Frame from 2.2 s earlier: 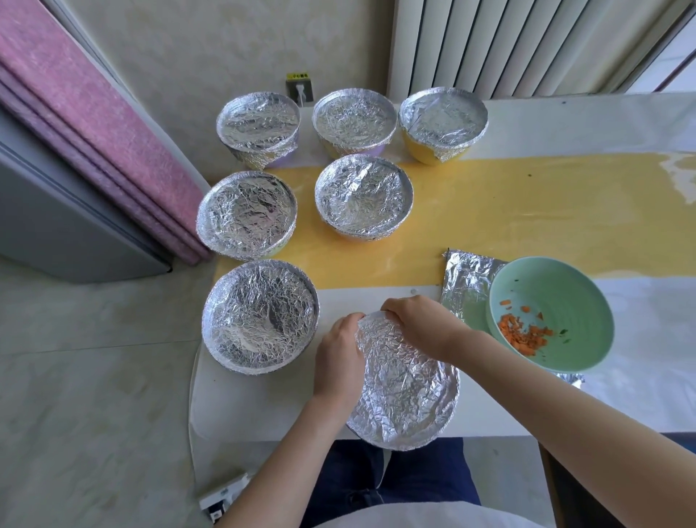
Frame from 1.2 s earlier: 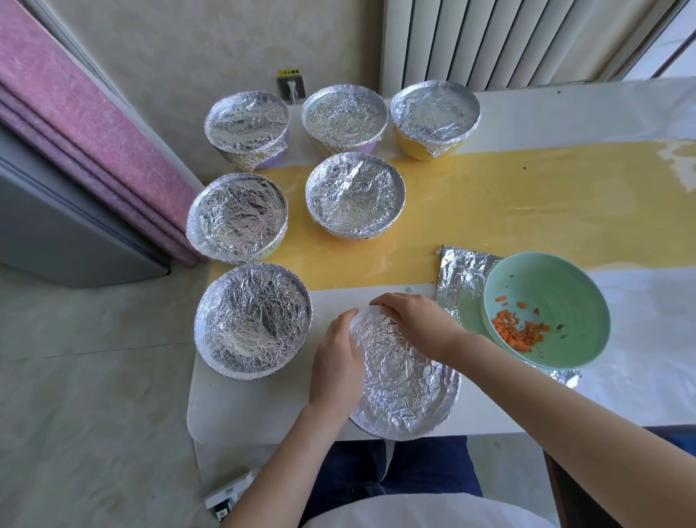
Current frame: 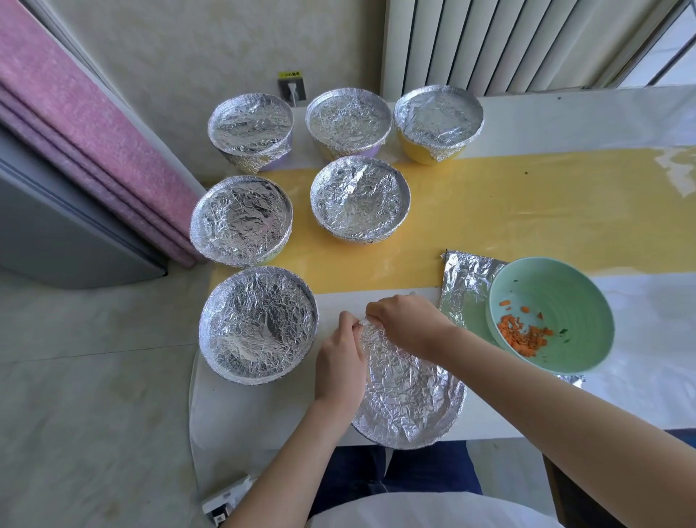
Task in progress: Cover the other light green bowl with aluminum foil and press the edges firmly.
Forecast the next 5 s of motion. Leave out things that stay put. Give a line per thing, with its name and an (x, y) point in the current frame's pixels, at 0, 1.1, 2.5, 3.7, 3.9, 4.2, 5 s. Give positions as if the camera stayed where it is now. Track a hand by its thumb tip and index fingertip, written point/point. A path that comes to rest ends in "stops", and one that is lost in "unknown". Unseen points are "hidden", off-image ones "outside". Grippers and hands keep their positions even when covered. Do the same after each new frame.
left hand: (356, 324)/(355, 326) (361, 326)/(363, 311) (369, 323)/(374, 308) (362, 332)/(367, 320) (358, 340)/(369, 311) (371, 322)/(379, 312) (360, 330)/(367, 329)
right hand: (392, 314)/(374, 316) (402, 312)/(393, 314) (407, 313)/(391, 310) (394, 311)/(385, 310) (405, 310)/(394, 307) (417, 316)/(406, 321) (412, 319)/(380, 310)

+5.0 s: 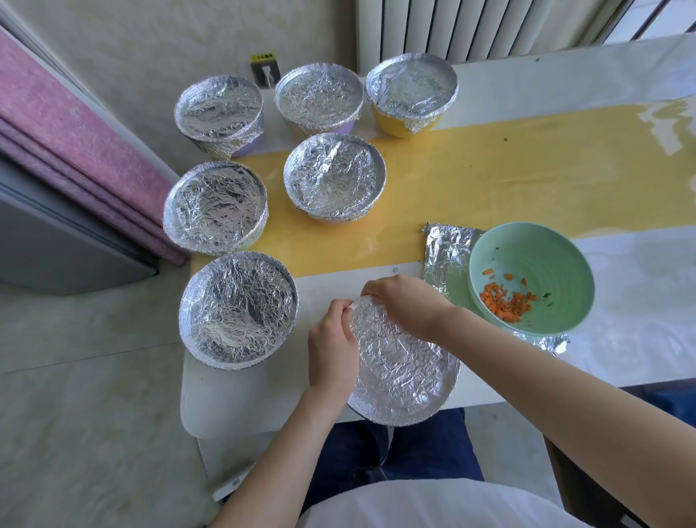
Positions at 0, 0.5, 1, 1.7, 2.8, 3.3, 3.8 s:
foil-covered bowl: (398, 358) (398, 361) (401, 360) (408, 370) (407, 371) (394, 352) (387, 341)
left hand: (341, 308)/(348, 307) (344, 309)/(351, 302) (348, 306)/(353, 303) (367, 309)/(372, 304) (353, 316)/(361, 308) (348, 303)/(358, 286) (348, 292)/(358, 276)
right hand: (393, 293)/(361, 287) (382, 292)/(362, 289) (396, 292)/(399, 301) (406, 297)/(390, 295) (398, 302)/(382, 305) (394, 293)/(365, 282) (383, 275)/(367, 274)

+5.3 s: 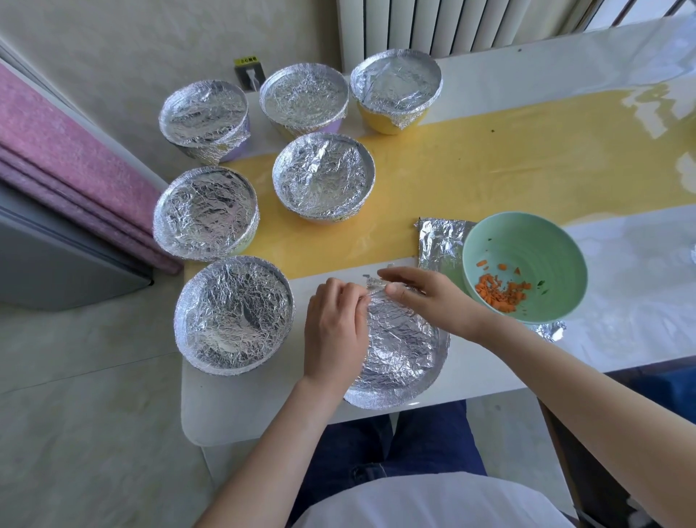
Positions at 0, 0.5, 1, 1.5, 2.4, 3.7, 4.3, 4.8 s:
left hand: (359, 297)/(361, 301) (364, 293)/(365, 291) (359, 292)/(361, 287) (359, 289)/(359, 285) (353, 303)/(361, 287) (339, 305)/(341, 288) (336, 308)/(347, 289) (346, 305)/(351, 293)
right hand: (384, 287)/(376, 271) (383, 282)/(365, 278) (413, 301)/(377, 292) (396, 282)/(366, 278) (380, 282)/(365, 271) (387, 289)/(356, 280) (377, 289)/(354, 284) (388, 288)/(379, 279)

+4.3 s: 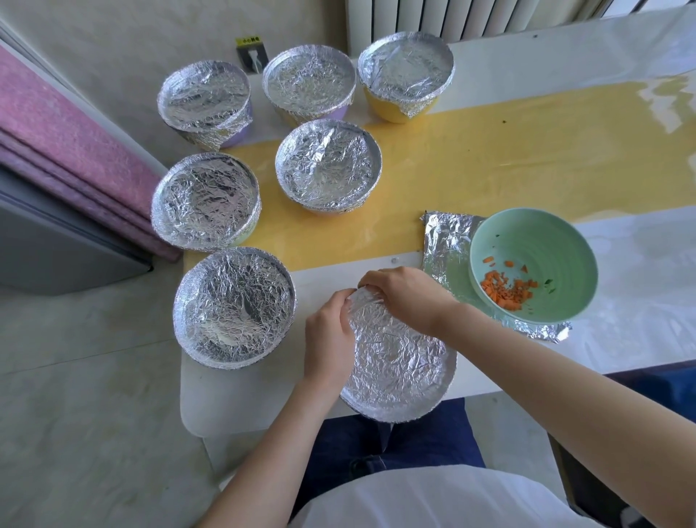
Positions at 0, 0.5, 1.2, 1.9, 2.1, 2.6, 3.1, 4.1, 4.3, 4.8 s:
foil-covered bowl: (395, 354) (399, 352) (401, 354) (402, 355) (402, 355) (408, 352) (406, 351) (404, 344) stops
left hand: (339, 303)/(350, 283) (350, 300)/(355, 287) (345, 307)/(353, 294) (349, 303)/(352, 282) (348, 307)/(344, 270) (363, 293)/(368, 281) (355, 297)/(361, 286) (349, 296)/(355, 281) stops
right hand: (381, 284)/(358, 279) (393, 284)/(383, 274) (389, 283)/(385, 290) (382, 282)/(377, 291) (382, 283)/(373, 289) (405, 281)/(393, 277) (390, 284)/(380, 286) (401, 273)/(393, 266) (404, 272)/(396, 271) (401, 277)/(384, 278)

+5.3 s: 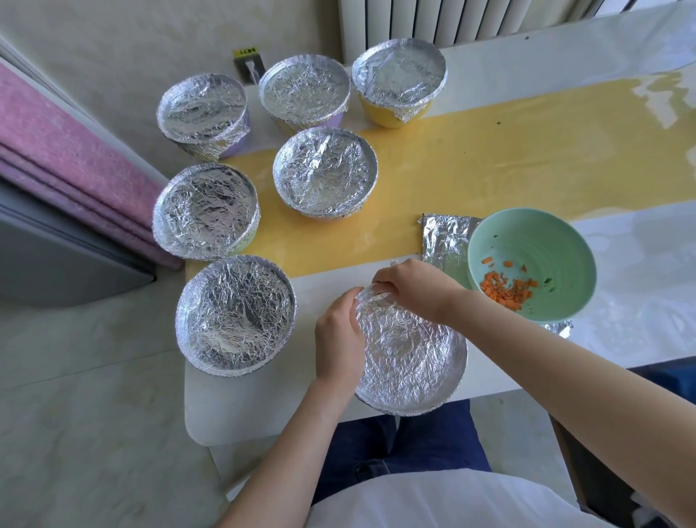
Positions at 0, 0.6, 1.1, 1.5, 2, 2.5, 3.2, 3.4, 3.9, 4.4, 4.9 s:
foil-covered bowl: (407, 348) (407, 350) (406, 352) (406, 352) (397, 334) (387, 260) (474, 128) (489, 138) (492, 152) stops
light green bowl with carrot pieces: (532, 265) (532, 265) (532, 265) (532, 265) (532, 265) (532, 265) (532, 265) (532, 265) (532, 265) (541, 263) (506, 293)
aluminum foil sheet: (465, 266) (465, 266) (465, 266) (465, 266) (465, 266) (465, 266) (465, 266) (465, 266) (465, 266) (465, 264) (445, 215)
left hand: (345, 306)/(356, 282) (349, 316)/(351, 282) (354, 300)/(363, 284) (350, 305)/(358, 284) (336, 293)/(341, 278) (317, 238)/(319, 222) (410, 123)/(406, 107) (405, 210)/(414, 191) (425, 246)/(413, 239) (434, 262)/(426, 268) (400, 207)/(396, 217)
right hand: (378, 280)/(377, 286) (385, 279)/(374, 274) (398, 281)/(386, 281) (402, 280)/(393, 280) (420, 269)/(410, 262) (447, 221)/(432, 224) (536, 136)/(524, 146) (550, 145)/(538, 148) (535, 164)/(530, 184) (562, 217)/(537, 213) (529, 242)/(505, 241)

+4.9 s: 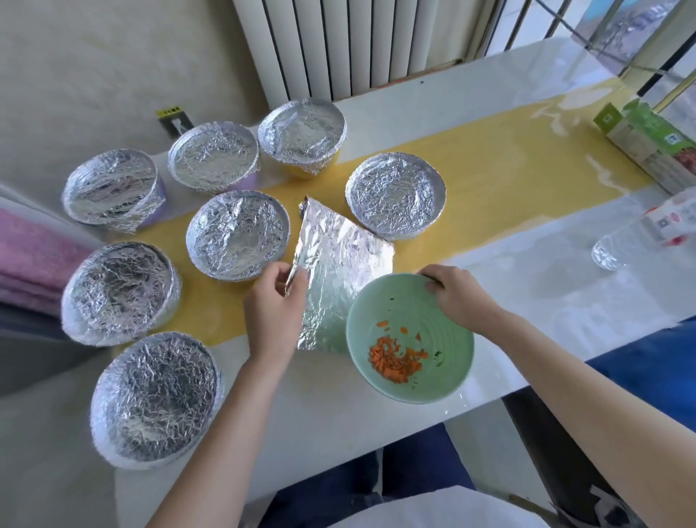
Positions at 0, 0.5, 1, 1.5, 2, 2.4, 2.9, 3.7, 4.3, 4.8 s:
light green bowl with carrot pieces: (410, 337) (360, 362) (349, 392) (349, 392) hidden hidden hidden hidden hidden hidden
aluminum foil sheet: (339, 275) (246, 268) (258, 250) (332, 334) (360, 367) (364, 370) stops
left hand: (301, 270)/(299, 280) (230, 268)/(227, 275) (215, 255)/(216, 257) (253, 328)/(264, 352) (282, 369)/(294, 387) (286, 367)/(297, 382) (301, 365)/(299, 331) (339, 381)/(326, 342) (341, 331)/(331, 298) (316, 332)/(315, 305)
right hand: (433, 279)/(415, 279) (393, 304)/(385, 297) (371, 205)/(373, 226) (401, 266)/(404, 303) (430, 305)/(429, 344) (434, 310)/(434, 348) (436, 302)/(438, 333) (379, 337)/(391, 293) (378, 309)/(378, 284) (392, 304)/(386, 285)

